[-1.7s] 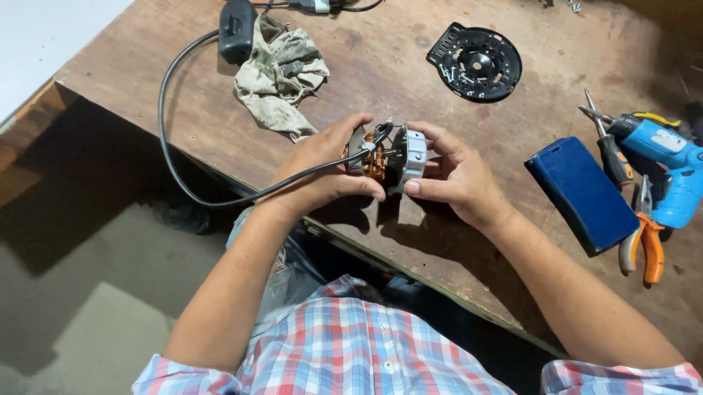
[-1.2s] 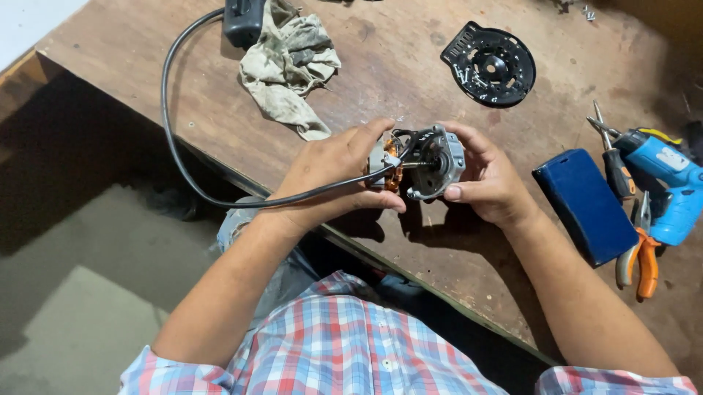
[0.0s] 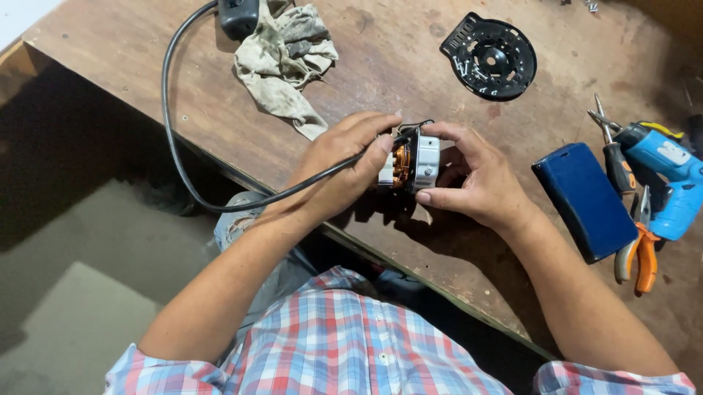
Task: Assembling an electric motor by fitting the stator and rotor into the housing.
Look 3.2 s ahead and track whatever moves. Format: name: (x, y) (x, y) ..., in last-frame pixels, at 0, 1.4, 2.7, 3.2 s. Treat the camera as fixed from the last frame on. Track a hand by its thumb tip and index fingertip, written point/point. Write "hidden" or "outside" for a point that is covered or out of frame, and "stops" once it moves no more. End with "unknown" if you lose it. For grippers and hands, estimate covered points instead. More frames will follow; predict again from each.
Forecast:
copper-wound motor stator with rotor and cord: (392, 165) (369, 155) (350, 149) (353, 151)
silver rear motor housing cover: (426, 161) (405, 157) (397, 158) (399, 160)
left hand: (395, 140)/(402, 113) (363, 97)/(370, 112) (356, 92)/(359, 105) (354, 98)/(357, 111)
right hand: (417, 197)/(429, 126) (401, 190)/(423, 117) (394, 197)/(410, 121) (399, 200)/(413, 123)

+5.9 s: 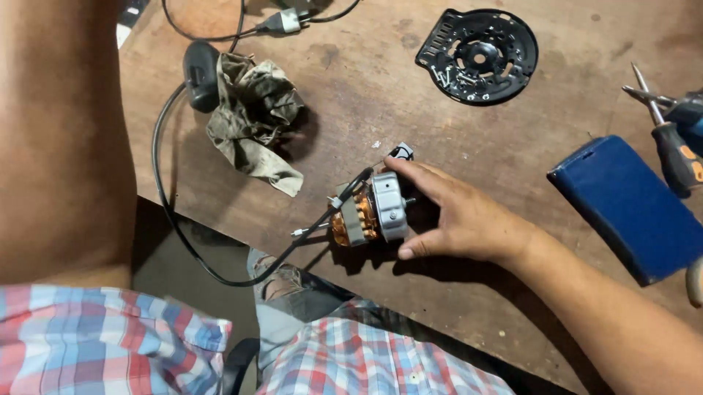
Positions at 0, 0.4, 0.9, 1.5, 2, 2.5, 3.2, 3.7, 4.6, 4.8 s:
silver front motor housing cover: hidden (345, 87) (354, 94) (354, 102) (355, 102) (354, 102) (359, 104) (358, 102) (353, 106) (353, 106)
right hand: (402, 258)/(390, 157) (409, 253)/(383, 164) (402, 251)/(378, 164) (404, 251)/(382, 164) (406, 253)/(382, 168) (407, 253)/(382, 169) (404, 252)/(382, 167) (404, 252)/(382, 166) (409, 264)/(389, 169) (404, 262)/(391, 172)

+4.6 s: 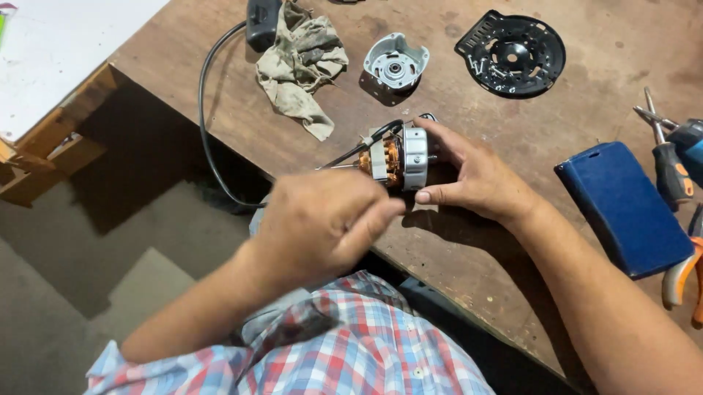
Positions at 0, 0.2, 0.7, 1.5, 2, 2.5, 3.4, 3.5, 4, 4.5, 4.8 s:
copper-wound motor stator with rotor and cord: (380, 160) (382, 162) (386, 158) (401, 170) (384, 161) (379, 170) (365, 135) (361, 127) (361, 115) (365, 131) (374, 151)
silver rear motor housing cover: (414, 158) (418, 158) (422, 156) (433, 166) (430, 169) (426, 178) (404, 136) (400, 130) (386, 84) (397, 113) (410, 153)
left hand: (397, 207)/(378, 221) (368, 217)/(337, 179) (395, 201)/(379, 133) (386, 204)/(393, 129) (365, 172)/(388, 144) (363, 177)/(379, 160) (381, 172)/(376, 117) (394, 164)/(395, 121) (344, 93)/(344, 133) (364, 126)/(359, 146) (382, 171)/(403, 147)
right hand: (418, 200)/(415, 118) (411, 205)/(415, 123) (413, 201)/(416, 119) (415, 198)/(423, 119) (410, 181)/(433, 131) (418, 182)/(432, 141) (412, 178)/(422, 109) (419, 166)/(425, 107) (428, 146)/(431, 95) (410, 167)/(437, 81) (414, 197)/(404, 116)

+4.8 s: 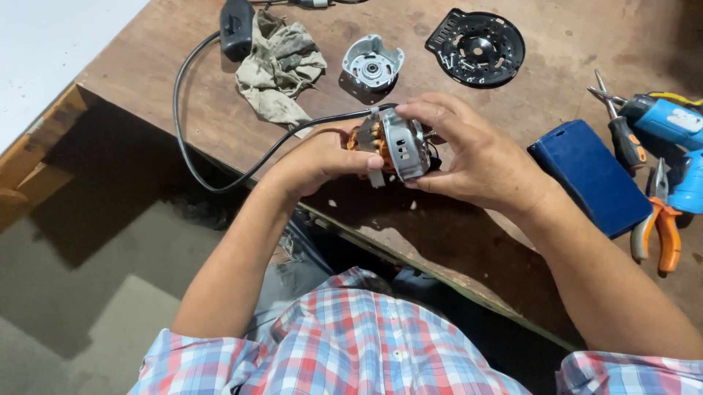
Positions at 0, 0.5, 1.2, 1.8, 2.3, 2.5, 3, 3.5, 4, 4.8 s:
copper-wound motor stator with rotor and cord: (371, 146) (362, 155) (376, 153) (371, 153) (375, 147) (380, 153) (382, 157) (381, 157) (383, 154) (376, 156)
silver rear motor housing cover: (405, 144) (399, 154) (411, 148) (413, 149) (415, 140) (421, 145) (426, 149) (422, 152) (429, 152) (411, 160)
left hand: (383, 163)/(396, 140) (373, 184)/(393, 138) (390, 187)/(376, 125) (385, 180)/(383, 139) (390, 184)/(370, 123) (390, 187)/(373, 127) (390, 188)/(376, 128) (388, 189)/(377, 128) (370, 163)/(386, 147) (387, 197)/(374, 126)
right hand: (412, 186)/(398, 110) (416, 199)/(409, 107) (409, 189)/(411, 108) (426, 165)/(416, 134) (422, 151)/(413, 109) (414, 178)/(415, 109) (416, 194)/(418, 110) (408, 189)/(421, 114) (415, 206)/(424, 112) (398, 194)/(409, 125)

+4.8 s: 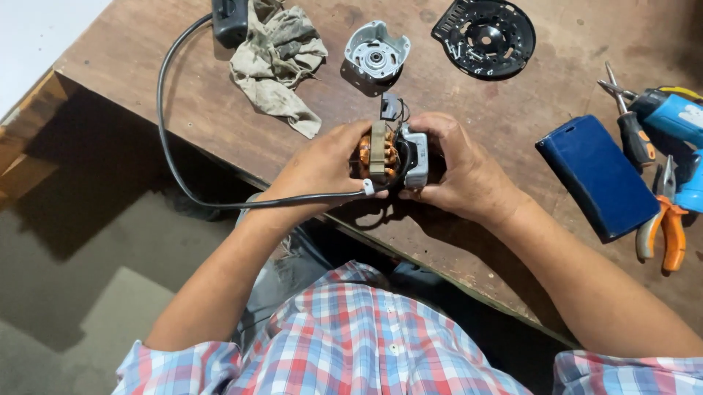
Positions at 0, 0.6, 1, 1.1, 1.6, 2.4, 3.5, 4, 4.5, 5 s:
copper-wound motor stator with rotor and cord: (378, 153) (396, 165) (395, 166) (394, 163) (389, 157) (391, 148) (389, 133) (403, 130) (412, 124) (418, 126)
silver rear motor housing cover: (414, 157) (423, 160) (418, 162) (417, 158) (414, 155) (414, 147) (408, 118) (421, 112) (432, 110) (450, 99)
left hand: (389, 195)/(376, 121) (379, 197)/(389, 125) (396, 199)/(384, 129) (399, 201)/(385, 125) (398, 192)/(388, 81) (407, 154)/(391, 92) (387, 94)/(400, 108) (411, 96)/(416, 110) (427, 90)/(426, 97) (444, 91)/(436, 73)
right hand: (399, 193)/(413, 120) (397, 196)/(406, 120) (400, 202)/(404, 120) (398, 206)/(401, 120) (393, 205)/(403, 116) (418, 169)/(412, 99) (427, 105)/(414, 106) (448, 98)/(413, 109) (438, 100)/(427, 96) (429, 114)/(424, 93)

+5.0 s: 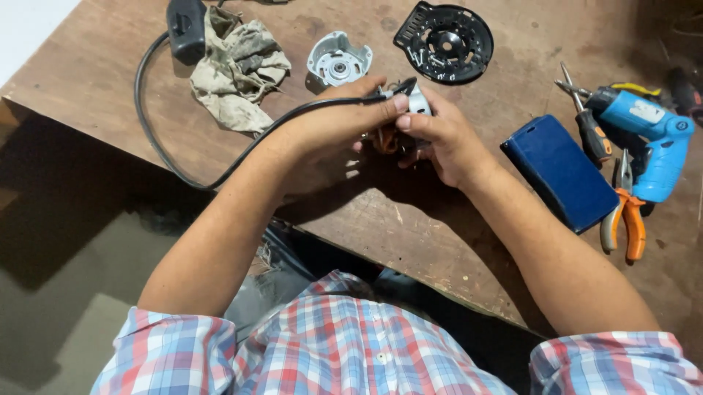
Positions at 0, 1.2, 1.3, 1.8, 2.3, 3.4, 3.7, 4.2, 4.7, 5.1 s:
copper-wound motor stator with rotor and cord: (387, 134) (421, 116) (420, 113) (412, 119) (406, 128) (411, 133) (404, 137) (411, 136) (402, 139) (396, 134)
silver rear motor housing cover: (415, 106) (446, 109) (445, 107) (443, 108) (439, 116) (437, 121) (430, 125) (429, 132) (426, 139) (419, 131)
silver front motor housing cover: (339, 61) (339, 61) (349, 64) (328, 140) (330, 142) (381, 140) (374, 149) (386, 148) (379, 144) (374, 137)
left hand: (407, 100)/(401, 81) (358, 55)/(341, 19) (362, 90)/(336, 36) (327, 174)/(327, 104) (333, 155)/(327, 101) (392, 142)/(379, 110) (385, 165)/(391, 117) (400, 186)/(389, 93) (395, 176)/(377, 103) (394, 171)/(377, 91)
right hand: (395, 123)/(391, 101) (439, 108)/(409, 90) (441, 105)/(410, 90) (426, 113)/(415, 86) (416, 130)/(413, 88) (412, 147)/(412, 91) (405, 146)/(407, 96) (442, 111)/(410, 91) (436, 119)/(409, 83) (426, 122)/(410, 92)

